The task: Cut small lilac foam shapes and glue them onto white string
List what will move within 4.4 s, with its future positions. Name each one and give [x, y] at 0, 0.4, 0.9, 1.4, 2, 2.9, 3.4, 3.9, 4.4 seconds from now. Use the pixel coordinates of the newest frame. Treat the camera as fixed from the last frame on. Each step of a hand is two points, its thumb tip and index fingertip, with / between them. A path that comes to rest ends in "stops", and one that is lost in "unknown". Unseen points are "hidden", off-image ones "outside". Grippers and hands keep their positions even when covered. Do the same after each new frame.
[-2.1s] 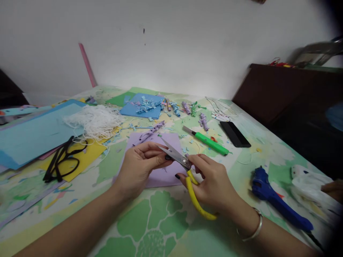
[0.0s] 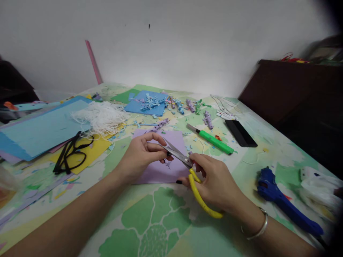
left hand: [170, 153]/[165, 145] [170, 152]/[165, 144] [167, 152]/[161, 140] [172, 155]/[163, 137] [171, 151]/[161, 137] [166, 148]/[156, 136] [166, 149]/[157, 136] [167, 149]/[158, 136] [166, 151]/[161, 137]
right hand: [181, 178]/[189, 166] [182, 177]/[189, 167] [183, 177]/[192, 171] [183, 177]/[191, 170] [186, 176]/[195, 174] [187, 176]/[193, 172] [185, 178]/[194, 175] [185, 178]/[197, 177] [181, 185]/[201, 180]

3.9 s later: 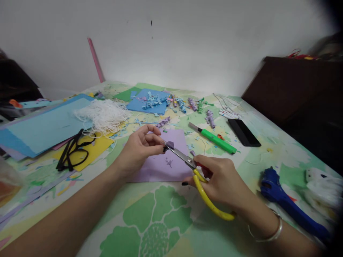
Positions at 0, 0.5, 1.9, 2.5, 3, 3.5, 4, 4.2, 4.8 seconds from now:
left hand: [168, 148]/[160, 135] [167, 149]/[163, 135] [171, 145]/[167, 141] [174, 150]/[171, 147] [173, 148]/[167, 147] stops
right hand: [186, 177]/[198, 176] [182, 184]/[203, 180] [179, 187]/[196, 182] [178, 186]/[196, 181] [180, 185]/[199, 182] stops

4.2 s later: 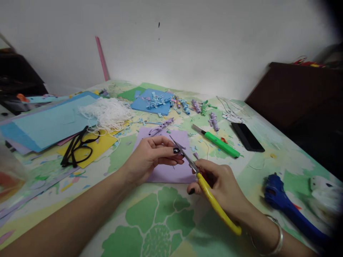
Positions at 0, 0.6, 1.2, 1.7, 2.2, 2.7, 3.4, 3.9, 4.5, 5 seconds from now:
scissors with yellow and red handles: [199, 175] [200, 175] [200, 176] [201, 175] [201, 172] [200, 172] [200, 172] [200, 172] [207, 154] [213, 154]
small lilac foam shape: [178, 148] [177, 148] [175, 147] [174, 146] [174, 146] [174, 149] [174, 149] [174, 149] [181, 149] [186, 159]
left hand: [181, 151]/[174, 150] [180, 150]/[173, 147] [178, 149]/[173, 147] [176, 149]/[171, 146] [175, 150]/[174, 148] [175, 154]/[176, 151] [175, 154]/[177, 151] [176, 154]/[175, 151] [184, 151]/[182, 148] [183, 163]/[187, 157]
right hand: [184, 186]/[202, 184] [185, 187]/[206, 185] [186, 188]/[205, 185] [187, 185]/[204, 185] [187, 183]/[200, 176] [193, 180]/[197, 170] [193, 180]/[196, 170] [190, 180]/[199, 175] [212, 160]/[210, 158] [221, 158]/[216, 156]

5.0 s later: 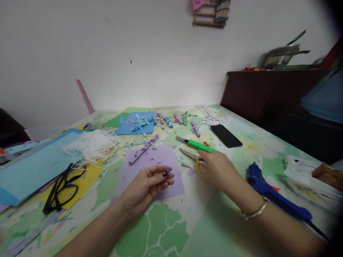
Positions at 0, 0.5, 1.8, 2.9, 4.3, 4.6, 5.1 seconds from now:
small lilac foam shape: [169, 171] [175, 178] [173, 183] [171, 179] [147, 174] [162, 171] [170, 181]
small lilac foam shape: hidden hidden hidden [175, 180] [178, 170] [173, 178] [176, 180]
left hand: [167, 176]/[169, 170] [176, 181]/[175, 177] [176, 190]/[177, 185] [175, 181]/[176, 183] [143, 174]/[143, 171] [161, 172]/[157, 170] [173, 180]/[170, 179]
right hand: [203, 162]/[199, 161] [179, 177]/[175, 178] [175, 182]/[178, 190] [178, 179]/[178, 184] [180, 173]/[178, 180] [176, 179]/[178, 190] [175, 183]/[179, 191]

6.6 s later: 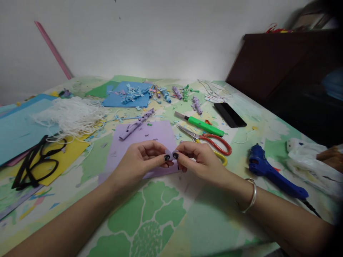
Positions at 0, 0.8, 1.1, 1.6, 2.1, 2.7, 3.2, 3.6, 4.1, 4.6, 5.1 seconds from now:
small lilac foam shape: [169, 154] [167, 149] [170, 153] [169, 155] [169, 156] [168, 160] [170, 172] [167, 174] [163, 179] hidden hidden
small lilac foam shape: [174, 154] [177, 145] [174, 155] [174, 157] [173, 157] [172, 160] [174, 174] [170, 178] [164, 184] hidden hidden
white string with lilac tassel: [183, 142] [183, 142] [183, 142] [183, 142] [183, 142] [183, 142] [183, 142] [183, 142] [183, 142] [185, 145] [188, 149]
left hand: [171, 157]/[169, 155] [166, 151]/[163, 150] [171, 158]/[168, 156] [170, 159]/[169, 156] [170, 157]/[169, 159] [170, 160]/[170, 163] [171, 178]/[170, 177] [168, 167]/[166, 175] [153, 146]/[156, 148] [190, 146]/[191, 144] [181, 146]/[185, 149]
right hand: [178, 156]/[175, 162] [182, 147]/[183, 154] [179, 156]/[176, 162] [177, 157]/[174, 165] [177, 157]/[173, 161] [172, 160]/[173, 164] [177, 176]/[176, 178] [176, 178]/[175, 179] [173, 183]/[171, 184] [216, 153]/[210, 156] [212, 166]/[207, 166]

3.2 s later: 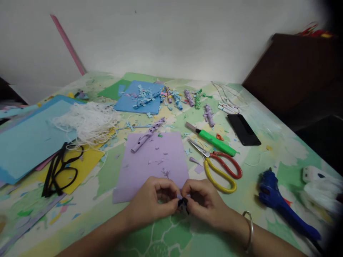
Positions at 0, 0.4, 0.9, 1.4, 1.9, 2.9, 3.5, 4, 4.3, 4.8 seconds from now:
small lilac foam shape: [181, 199] [178, 203] [173, 205] hidden hidden [200, 198] [203, 207] [200, 209] [200, 207] [202, 203]
small lilac foam shape: [183, 201] [180, 205] [173, 208] hidden hidden hidden hidden hidden hidden [210, 209]
white string with lilac tassel: [193, 160] [193, 160] [193, 160] [195, 164] [197, 168] [195, 253] [194, 239] [194, 246] [192, 243] [193, 240]
left hand: [181, 207]/[181, 205] [180, 200]/[177, 205] [166, 171]/[167, 172] [200, 166]/[201, 165] [191, 166]/[194, 170] [192, 245]/[191, 242] [190, 208]/[197, 206] [191, 207]/[192, 211] [192, 206]/[190, 209] [199, 202]/[201, 203]
right hand: [187, 205]/[186, 208] [186, 206]/[185, 208] [182, 210]/[180, 212] [227, 182]/[220, 183] [221, 192]/[216, 190] [208, 198]/[208, 204] [219, 205]/[209, 200] [203, 210]/[202, 208] [208, 214]/[205, 216] [221, 236]/[217, 242]

